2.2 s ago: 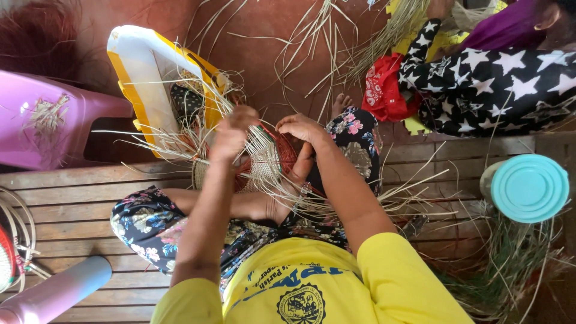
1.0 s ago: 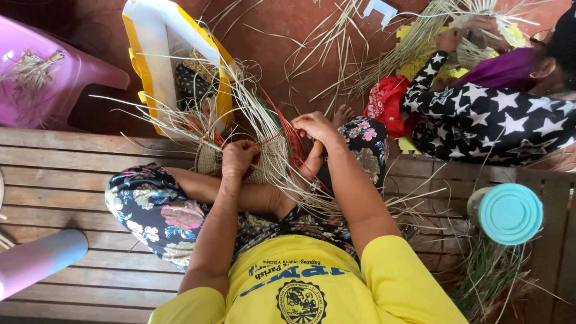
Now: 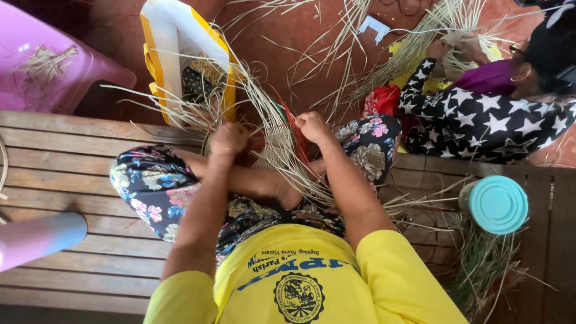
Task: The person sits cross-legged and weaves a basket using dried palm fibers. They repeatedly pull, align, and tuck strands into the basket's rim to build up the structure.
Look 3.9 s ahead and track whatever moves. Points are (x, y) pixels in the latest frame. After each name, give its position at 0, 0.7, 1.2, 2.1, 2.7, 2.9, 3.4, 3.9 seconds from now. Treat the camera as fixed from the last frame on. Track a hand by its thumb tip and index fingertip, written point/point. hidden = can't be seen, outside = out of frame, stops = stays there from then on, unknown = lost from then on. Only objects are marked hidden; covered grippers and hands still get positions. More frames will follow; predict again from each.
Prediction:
partly woven palm-fiber basket with loose strands: (279, 147) (284, 146) (280, 158) (282, 160) (275, 161) (274, 162) (273, 165) (274, 160)
left hand: (247, 136)/(247, 138) (153, 186)/(155, 183) (113, 158)/(111, 166) (270, 145)/(269, 143) (271, 148)/(267, 146) (268, 148)/(266, 144) stops
right hand: (298, 123)/(294, 122) (307, 125)/(307, 132) (304, 149)/(299, 132) (289, 148)/(288, 142) (264, 140)/(277, 142) (262, 148)/(276, 145) (270, 151)/(274, 148) (263, 145)/(280, 145)

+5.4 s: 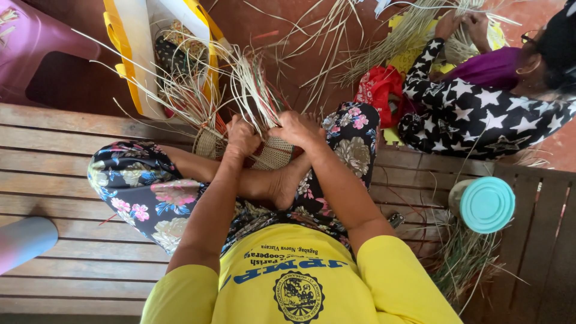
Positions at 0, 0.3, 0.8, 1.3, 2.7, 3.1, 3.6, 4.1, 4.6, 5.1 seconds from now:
right hand: (267, 137)/(282, 135) (271, 140)/(285, 135) (274, 139)/(287, 136) (271, 136)/(283, 133) (266, 128)/(279, 125) (268, 144)/(283, 131) (273, 138)/(284, 134) (275, 130)/(286, 128) (274, 133)/(283, 130) (279, 143)/(287, 136)

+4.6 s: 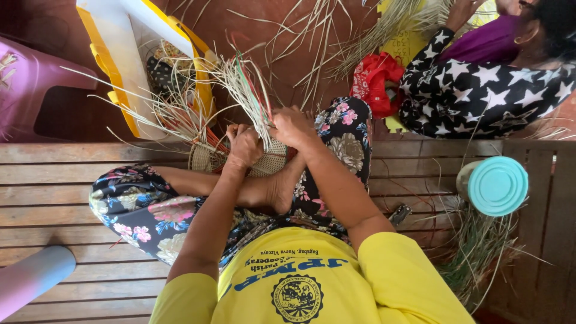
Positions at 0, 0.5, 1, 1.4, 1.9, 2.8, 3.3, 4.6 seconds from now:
right hand: (267, 133)/(277, 129) (273, 143)/(281, 135) (271, 137)/(280, 133) (270, 142)/(279, 135) (270, 137)/(281, 132) (275, 143)/(282, 137) (271, 135)/(280, 133) (273, 137)/(282, 133)

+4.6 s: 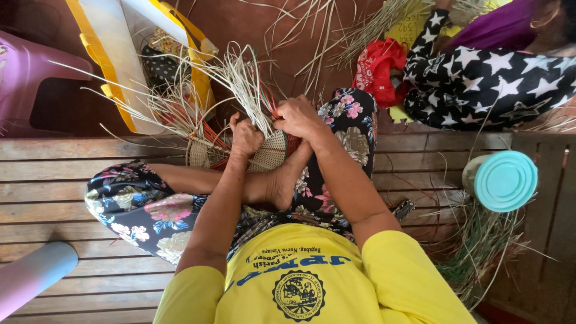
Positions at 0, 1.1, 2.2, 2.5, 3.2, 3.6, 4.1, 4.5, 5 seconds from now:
partly woven palm-fiber basket with loose strands: (268, 150) (269, 156) (270, 156) (273, 158) (273, 160) stops
left hand: (258, 131)/(257, 134) (268, 129)/(267, 135) (266, 133)/(264, 136) (269, 135)/(266, 136) (273, 134)/(269, 134) (265, 127)/(264, 132) (271, 135)/(270, 134) (268, 133)/(265, 135) (270, 130)/(272, 138)
right hand: (274, 126)/(283, 123) (279, 135)/(281, 129) (271, 126)/(285, 124) (282, 130)/(286, 128) (283, 128)/(287, 127) (282, 139)/(285, 134) (287, 131)/(290, 129) (280, 128)/(283, 126) (281, 126)/(285, 125)

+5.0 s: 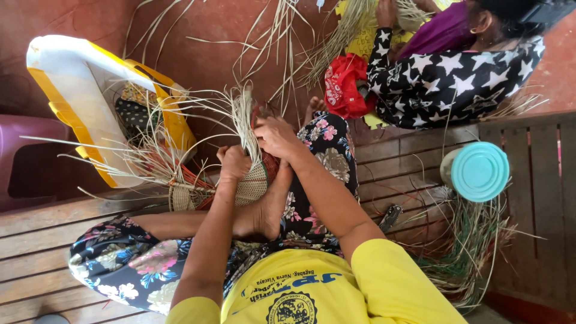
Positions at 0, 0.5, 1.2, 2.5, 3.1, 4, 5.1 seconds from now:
partly woven palm-fiber basket with loose strands: (253, 181) (254, 181) (254, 182) (252, 180) (245, 185) (230, 195) (247, 187)
left hand: (245, 149)/(248, 157) (249, 153)/(247, 158) (252, 153)/(244, 158) (251, 150)/(241, 141) (242, 144)/(241, 141) (263, 120)/(260, 111) (173, 67)/(172, 71)
right hand: (254, 144)/(258, 142) (259, 148)/(263, 145) (260, 146)/(258, 141) (244, 152)/(244, 133) (247, 176)/(237, 132) (253, 199)/(248, 195) (310, 240)/(306, 238)

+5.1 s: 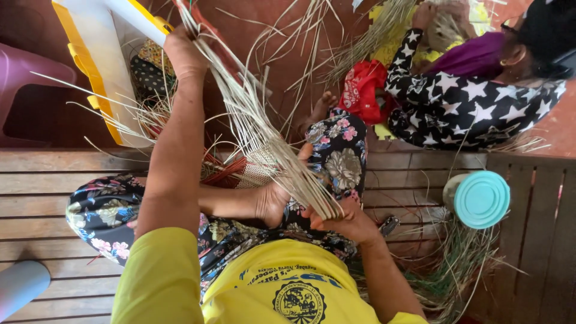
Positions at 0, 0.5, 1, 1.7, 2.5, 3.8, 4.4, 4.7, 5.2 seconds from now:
partly woven palm-fiber basket with loose strands: (260, 166) (273, 167) (269, 169) (259, 167) (240, 164) (231, 168) (233, 167) (239, 163) (240, 166)
left hand: (207, 33)/(206, 37) (308, 84)/(309, 77) (253, 46)/(227, 20) (268, 128)/(274, 114) (282, 200)/(272, 164) (259, 179)/(266, 169) (289, 200)/(282, 164) (264, 176)/(270, 157) (278, 176)/(279, 158)
right hand: (316, 226)/(312, 224) (335, 213)/(332, 198) (382, 254)/(383, 241) (375, 268)/(366, 264) (256, 140)/(257, 140) (279, 191)/(287, 191) (342, 231)/(339, 230) (274, 146)/(266, 137) (308, 66)/(303, 67)

